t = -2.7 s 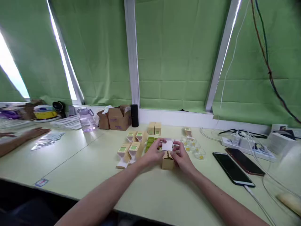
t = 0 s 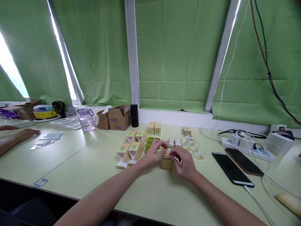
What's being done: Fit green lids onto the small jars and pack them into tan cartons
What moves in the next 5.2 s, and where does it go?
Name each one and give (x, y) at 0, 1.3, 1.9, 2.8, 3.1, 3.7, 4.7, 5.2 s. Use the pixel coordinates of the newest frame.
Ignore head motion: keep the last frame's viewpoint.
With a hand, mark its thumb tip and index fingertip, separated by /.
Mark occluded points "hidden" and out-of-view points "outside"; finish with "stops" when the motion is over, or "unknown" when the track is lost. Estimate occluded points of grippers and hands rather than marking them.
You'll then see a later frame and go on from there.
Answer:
small tan carton with green label: (167, 162) (167, 162) (167, 157) (167, 156) (167, 156) (167, 155) (168, 131) (167, 130)
left hand: (167, 150)/(168, 150) (166, 156)/(167, 150) (163, 148)/(165, 147) (159, 147)/(162, 145) (158, 146)/(161, 145) (169, 159)/(173, 146) (166, 131)/(171, 125) (167, 133)/(170, 129)
right hand: (172, 158)/(171, 158) (173, 161)/(173, 164) (176, 156)/(173, 152) (176, 154)/(173, 148) (176, 152)/(174, 147) (176, 157)/(173, 155) (176, 159)/(173, 153) (175, 159)/(173, 152)

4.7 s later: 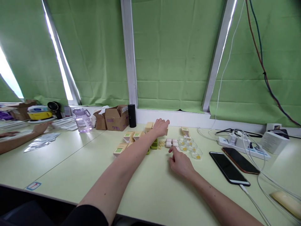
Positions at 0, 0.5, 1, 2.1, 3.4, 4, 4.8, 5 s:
small tan carton with green label: (165, 132) (164, 130) (163, 128) stops
left hand: (163, 132)/(168, 125) (164, 134)/(167, 129) (167, 140)/(167, 135) (168, 137)/(166, 129) (159, 120)/(161, 114) (144, 145)/(145, 146) (141, 152)/(142, 154) (145, 154)/(146, 157)
right hand: (172, 160)/(170, 154) (171, 160)/(169, 153) (171, 161)/(169, 153) (170, 161)/(168, 153) stops

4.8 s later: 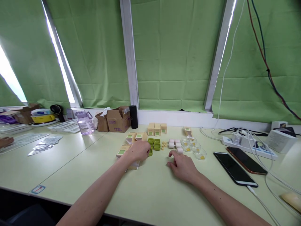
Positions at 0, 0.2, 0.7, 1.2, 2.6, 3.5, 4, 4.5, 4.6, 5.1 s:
green square lid: (150, 153) (155, 155) (167, 155) (170, 148) (169, 147) (170, 148) (171, 148) (170, 152) (167, 150) (158, 140)
left hand: (145, 154)/(146, 155) (149, 156)/(150, 158) (162, 160)/(160, 162) (166, 154)/(167, 144) (166, 147)/(167, 143) (163, 144)/(165, 145) (164, 150)/(167, 141) (165, 155)/(174, 149) (165, 153)/(171, 146) (159, 146)/(158, 136)
right hand: (171, 163)/(170, 158) (173, 162)/(171, 157) (170, 161)/(170, 148) (173, 154)/(176, 142) (172, 155)/(174, 141) (172, 155)/(171, 144) (172, 153)/(172, 145) (170, 153)/(168, 146) (171, 152)/(169, 145) (169, 160)/(163, 154)

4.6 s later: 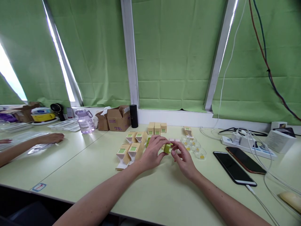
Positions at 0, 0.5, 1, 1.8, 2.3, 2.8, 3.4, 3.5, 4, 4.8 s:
green square lid: (167, 149) (158, 139) (159, 140) (162, 142) (165, 144) (165, 145) (167, 147) (167, 148) (169, 150) (169, 151)
small yellow loop insert: hidden (162, 149) (163, 148) (171, 145) (177, 145) (176, 145) (173, 148) (171, 148) (170, 151) hidden
left hand: (165, 152)/(171, 144) (159, 145)/(158, 135) (160, 145)/(158, 135) (163, 148)/(161, 138) (164, 150)/(164, 140) (165, 151)/(164, 141) (166, 153)/(167, 143) (167, 154)/(168, 144) (168, 156)/(170, 145) (169, 158)/(172, 146)
right hand: (172, 151)/(169, 144) (169, 159)/(163, 153) (166, 155)/(163, 155) (176, 148)/(170, 146) (179, 141)/(178, 147) (177, 144)/(177, 142) (174, 149)/(172, 146) (175, 149)/(172, 147) (175, 150)/(171, 149) (174, 151)/(171, 153)

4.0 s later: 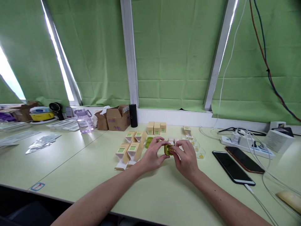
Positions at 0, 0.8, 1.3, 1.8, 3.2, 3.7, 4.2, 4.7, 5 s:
left hand: (168, 156)/(170, 145) (169, 158)/(171, 146) (168, 156)/(171, 145) (169, 155)/(170, 143) (168, 146)/(166, 148) stops
right hand: (174, 150)/(170, 148) (173, 150)/(170, 152) (174, 152)/(169, 150) (173, 154)/(168, 143) (174, 152)/(170, 143) stops

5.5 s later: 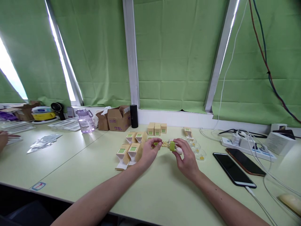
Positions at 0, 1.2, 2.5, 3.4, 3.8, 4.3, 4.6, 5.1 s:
left hand: (162, 142)/(162, 142) (167, 152)/(170, 143) (167, 152)/(169, 144) (168, 151)/(169, 141) (166, 147)/(166, 142) (166, 144)/(166, 148) (165, 144)/(166, 152) (165, 152)/(168, 139)
right hand: (176, 151)/(173, 141) (174, 153)/(167, 147) (174, 152)/(167, 147) (174, 153)/(171, 142) (175, 154)/(172, 142) (174, 154)/(170, 142) (173, 154)/(169, 144) (174, 152)/(172, 142)

